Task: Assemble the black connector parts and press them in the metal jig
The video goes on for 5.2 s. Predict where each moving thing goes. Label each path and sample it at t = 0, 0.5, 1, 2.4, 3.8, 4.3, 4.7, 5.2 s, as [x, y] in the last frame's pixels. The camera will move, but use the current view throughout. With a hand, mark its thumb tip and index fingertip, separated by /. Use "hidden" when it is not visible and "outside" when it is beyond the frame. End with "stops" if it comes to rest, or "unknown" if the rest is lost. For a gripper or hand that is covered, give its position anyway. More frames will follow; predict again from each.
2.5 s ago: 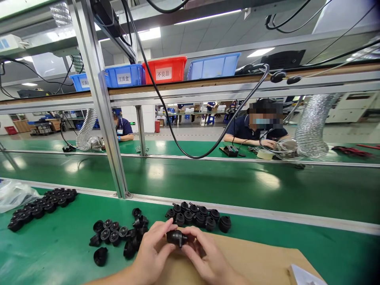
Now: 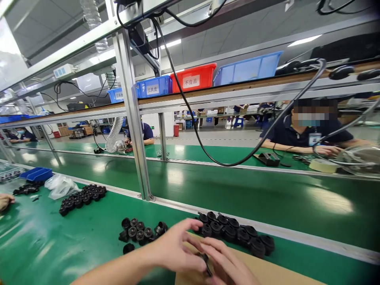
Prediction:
black connector housing: [205, 264] [208, 259] [210, 253] [208, 252] [208, 251] [209, 258] [207, 250] [209, 251]
round black connector insert: hidden [136, 217] [146, 208] [199, 246] [198, 248] [199, 253] [198, 247] [199, 246]
left hand: [205, 274]/[203, 227] [127, 223]/[140, 222] [146, 217]/[149, 210] [204, 259]/[203, 237] [205, 261]/[205, 243] [203, 269]/[203, 245] [204, 258]/[202, 236] [196, 248]/[201, 233]

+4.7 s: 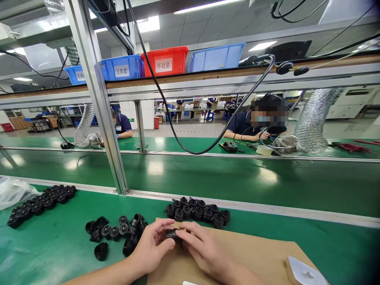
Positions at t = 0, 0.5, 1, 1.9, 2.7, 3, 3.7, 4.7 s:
black connector housing: [178, 235] [180, 235] [181, 232] [211, 262] [208, 271] [208, 265] [202, 266] [218, 268]
round black connector insert: [170, 234] [171, 233] [174, 235] [209, 271] [206, 280] hidden hidden hidden
slotted metal jig base: [190, 283] [190, 283] [190, 283] outside outside outside [203, 276] [219, 276]
square metal press block: [306, 274] [306, 274] [306, 274] [306, 274] [306, 274] [306, 274] [306, 274] [252, 258]
left hand: [176, 243]/[175, 223] [169, 236]/[173, 220] [175, 239]/[176, 227] outside/[191, 240] [193, 283]/[189, 236] [192, 277]/[189, 234] [189, 275]/[189, 235] outside/[203, 241]
right hand: [191, 240]/[177, 234] [182, 243]/[178, 234] [181, 234]/[180, 234] [211, 243]/[214, 255] [208, 257]/[209, 268] [210, 274]/[202, 250] [235, 252]/[224, 227] [257, 276]/[241, 249]

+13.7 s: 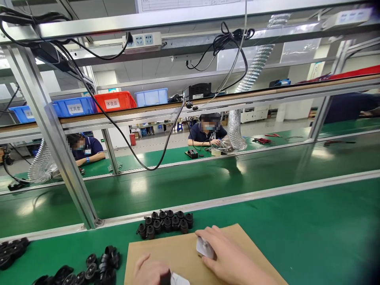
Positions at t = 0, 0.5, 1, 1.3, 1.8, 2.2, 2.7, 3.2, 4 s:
black connector assembly: [189, 219] [190, 220] [196, 228] [195, 229] [199, 224] [188, 259] [178, 276] [177, 272] [177, 279]
slotted metal jig base: hidden [171, 283] outside outside outside outside outside outside outside
right hand: [210, 256]/[196, 237] [194, 225]/[187, 214] [201, 219]/[201, 224] [193, 232]/[195, 227] [198, 220]/[197, 222] [184, 241]/[187, 255] [175, 267]/[171, 271] [182, 279]/[171, 268] [179, 281]/[164, 271]

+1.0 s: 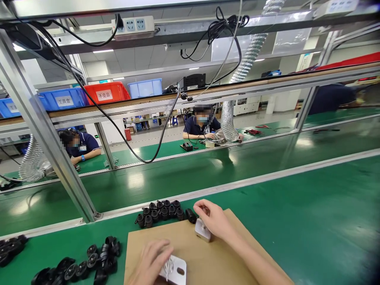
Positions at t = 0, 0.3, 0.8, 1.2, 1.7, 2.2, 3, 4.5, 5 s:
black connector assembly: [191, 215] [190, 216] [193, 212] [184, 243] [175, 259] [174, 256] [174, 262] hidden hidden
slotted metal jig base: [172, 269] [170, 269] [172, 269] [177, 273] [177, 274] [176, 274] [178, 280] hidden hidden
left hand: outside/[173, 245] [165, 280]/[170, 240] [168, 284]/[171, 244] [171, 280]/[166, 240] [171, 275]/[167, 239] [171, 268]/[165, 237] [173, 273]/[168, 239] unknown
right hand: [195, 207]/[196, 212] [188, 219]/[190, 215] [193, 208]/[192, 210] [180, 228]/[183, 240] [172, 251]/[168, 255] [179, 262]/[169, 252] [176, 263]/[162, 256] unknown

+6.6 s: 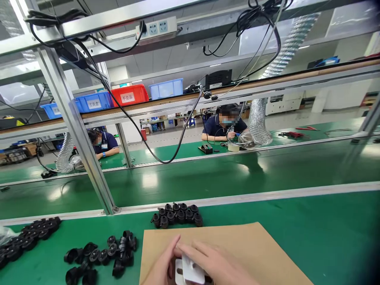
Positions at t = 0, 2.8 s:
left hand: outside/[180, 236] [188, 271]/[184, 229]
right hand: outside/[178, 248] outside/[179, 273]

